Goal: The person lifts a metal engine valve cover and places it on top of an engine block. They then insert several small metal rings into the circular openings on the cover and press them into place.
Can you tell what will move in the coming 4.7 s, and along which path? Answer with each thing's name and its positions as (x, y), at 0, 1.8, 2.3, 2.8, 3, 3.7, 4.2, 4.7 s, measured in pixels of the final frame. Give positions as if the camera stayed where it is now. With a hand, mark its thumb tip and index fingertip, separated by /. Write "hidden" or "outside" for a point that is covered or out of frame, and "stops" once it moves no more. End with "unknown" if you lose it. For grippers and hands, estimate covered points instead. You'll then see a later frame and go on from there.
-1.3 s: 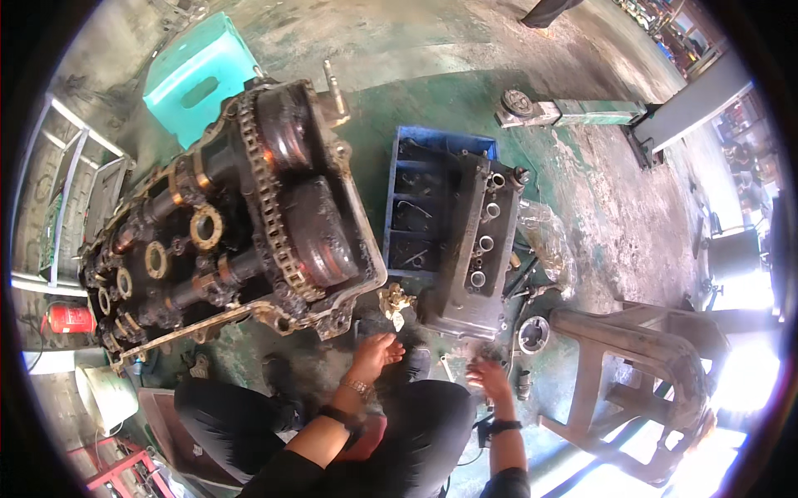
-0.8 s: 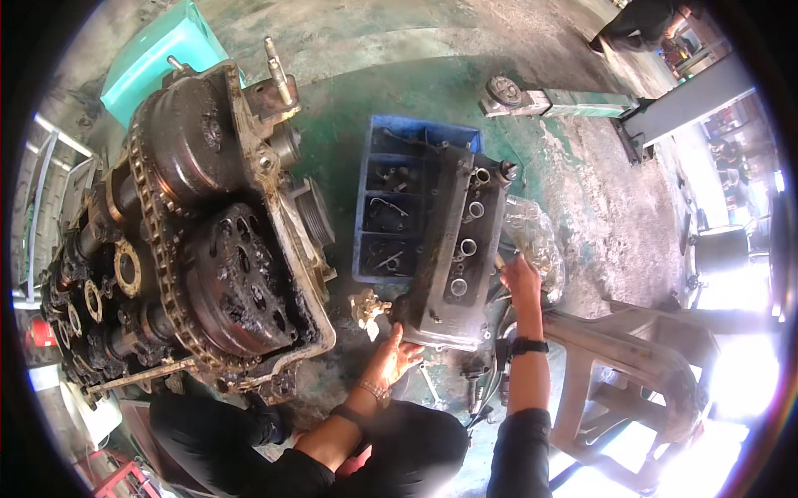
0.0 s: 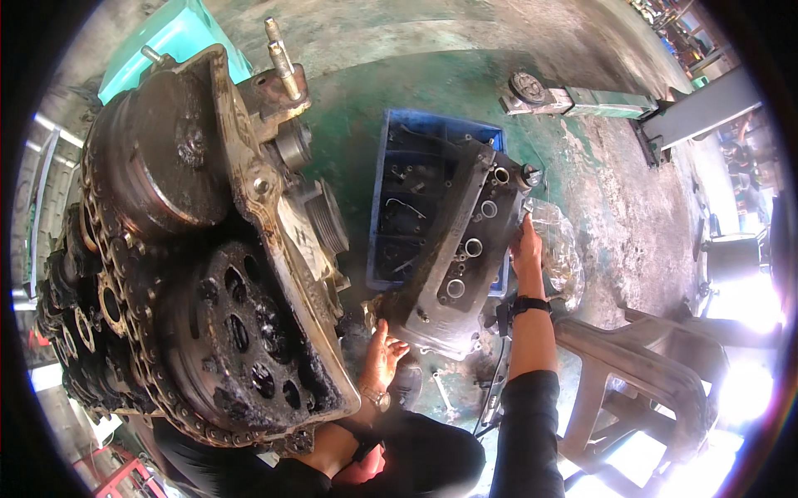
dark metal engine valve cover: (461, 247) (462, 246) (480, 264) (520, 284) (585, 293) (657, 325) (72, 271) (98, 275)
left hand: (380, 323)/(393, 332) (375, 313)/(390, 315) (373, 316)/(382, 316) (390, 294)/(402, 292) (450, 279)/(469, 274) unknown
right hand: (527, 214)/(516, 224) (546, 192)/(529, 197) (584, 224)/(563, 218) (643, 263)/(623, 250) (705, 276)/(691, 258) (748, 336)/(746, 308) (692, 314)/(637, 303) (380, 379)/(397, 373)

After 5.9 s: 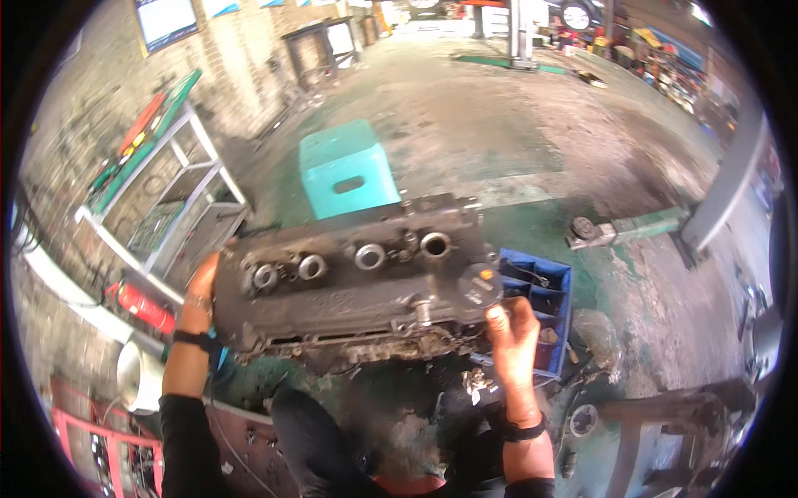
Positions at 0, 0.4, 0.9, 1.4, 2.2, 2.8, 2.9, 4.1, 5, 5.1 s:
dark metal engine valve cover: (353, 276) (349, 279) (346, 282) (343, 277) (354, 282) (352, 276) (351, 275) (334, 263) (326, 254) (326, 254)
left hand: (228, 248)/(240, 243) (234, 251)/(247, 244) (245, 247)/(247, 247) (218, 282)/(233, 287) (219, 323)/(230, 317) (216, 303)/(225, 298) (213, 301)/(223, 295) (199, 281)/(204, 280) (190, 275)/(200, 275) (188, 276)/(194, 275)
right hand: (485, 308)/(494, 310) (510, 298)/(507, 306) (517, 291)/(515, 298) (520, 295)/(521, 294) (485, 308)/(507, 301) (484, 282)/(486, 242) (483, 288)/(484, 244) (415, 307)/(457, 240) (421, 284)/(460, 230) (421, 282)/(458, 230)

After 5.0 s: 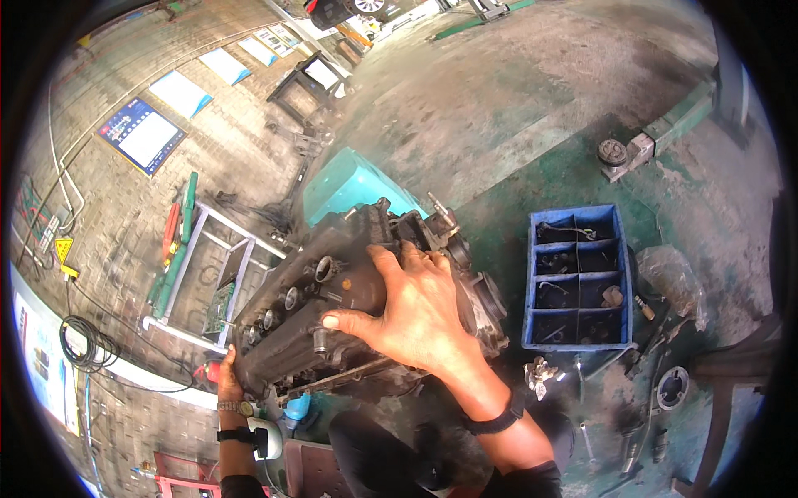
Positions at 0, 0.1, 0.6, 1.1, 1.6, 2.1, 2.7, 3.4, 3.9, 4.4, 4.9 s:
right hand: (330, 324)/(383, 245) (328, 322)/(380, 246) (325, 311)/(377, 252) (330, 302)/(359, 268) (325, 301)/(355, 273) (323, 300)/(354, 267) (322, 314)/(340, 259) (335, 313)/(339, 260) (336, 313)/(339, 264) (341, 310)/(345, 262) (357, 311)/(365, 264)

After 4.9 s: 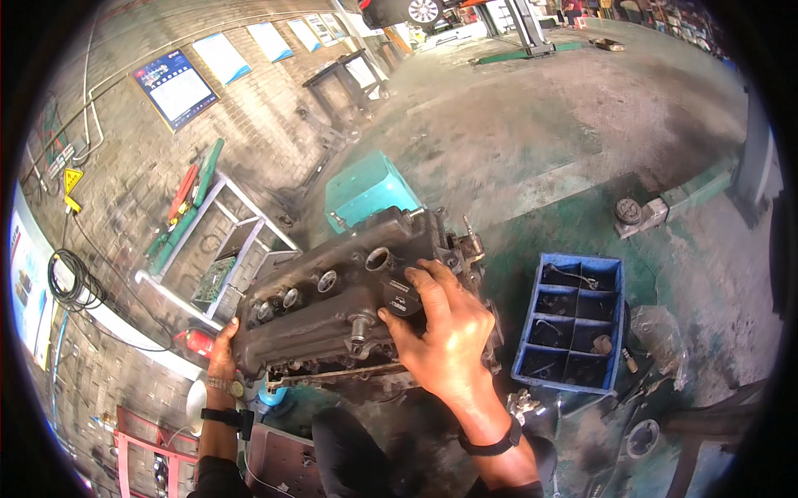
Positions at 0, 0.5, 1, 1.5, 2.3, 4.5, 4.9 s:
dark metal engine valve cover: (339, 296) (342, 300) (343, 309) (358, 332) (342, 334) (353, 328) (360, 335)
left hand: (233, 321)/(244, 320) (240, 324)/(254, 324) (240, 325)/(253, 326) (238, 340)/(251, 342) (248, 326)/(253, 338) (267, 322)/(280, 331) (272, 331)/(284, 338)
right hand: (390, 313)/(412, 271) (403, 316)/(424, 278) (417, 330)/(441, 291) (431, 399)/(493, 336) (431, 391)/(499, 315) (462, 353)/(510, 289) (476, 367)/(522, 297)

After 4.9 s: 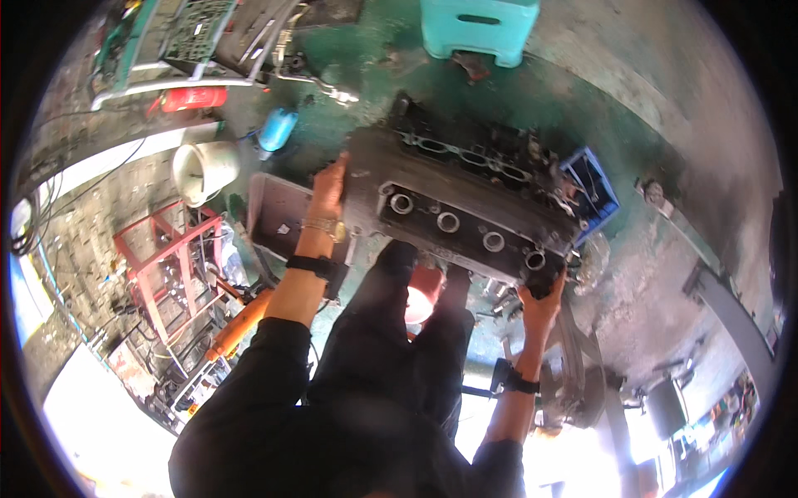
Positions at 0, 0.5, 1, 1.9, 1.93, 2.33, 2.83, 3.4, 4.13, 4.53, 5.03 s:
dark metal engine valve cover: (463, 218) (461, 218) (453, 225) (441, 218) (441, 218) (440, 217) (438, 220) (434, 230) (431, 236) (435, 223) (437, 223)
left hand: (344, 154)/(354, 156) (347, 159)/(358, 164) (337, 180)/(347, 184) (320, 185)/(334, 185) (319, 185)/(333, 185) (319, 181)/(332, 184) (318, 182)/(331, 185) (318, 198)/(328, 196) (310, 198)/(321, 198) (319, 183)/(332, 187) (321, 190)/(325, 189)
right hand: (523, 288)/(564, 264) (525, 289)/(565, 264) (528, 291)/(566, 261) (522, 286)/(560, 253) (522, 286)/(560, 253) (518, 285)/(556, 252) (513, 291)/(552, 258) (512, 298)/(551, 266) (509, 305)/(549, 272) (512, 291)/(551, 263) (514, 290)/(553, 264)

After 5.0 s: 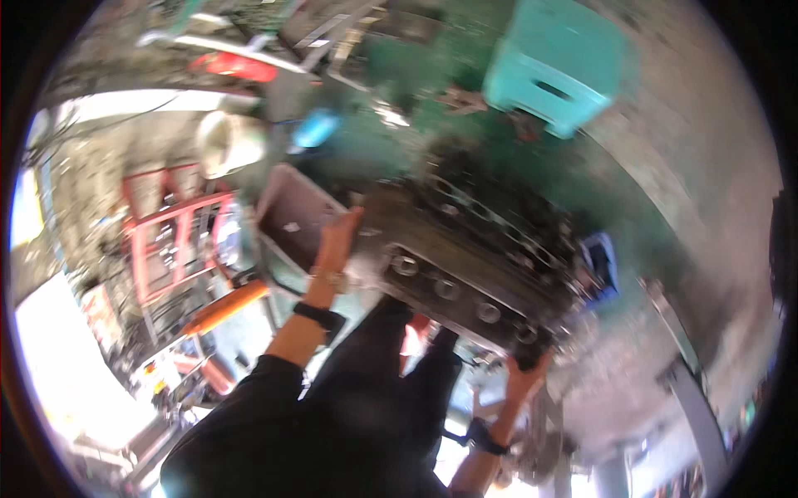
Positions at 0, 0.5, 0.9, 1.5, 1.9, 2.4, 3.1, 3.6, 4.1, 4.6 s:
left hand: (355, 215)/(358, 213) (342, 221)/(351, 202) (336, 210)/(349, 202) (338, 210)/(352, 205) (348, 211)/(358, 211) (354, 210)/(365, 211) (353, 215)/(360, 201) (352, 208)/(363, 204) (366, 210)/(371, 201) (355, 220)/(356, 196)
right hand: (510, 358)/(551, 343) (509, 353)/(549, 333) (509, 352)/(550, 332) (509, 351)/(550, 331) (512, 352)/(553, 332) (515, 353)/(556, 331) (510, 349)/(554, 332) (510, 347)/(558, 326) (520, 345)/(561, 324) (566, 348)/(559, 332)

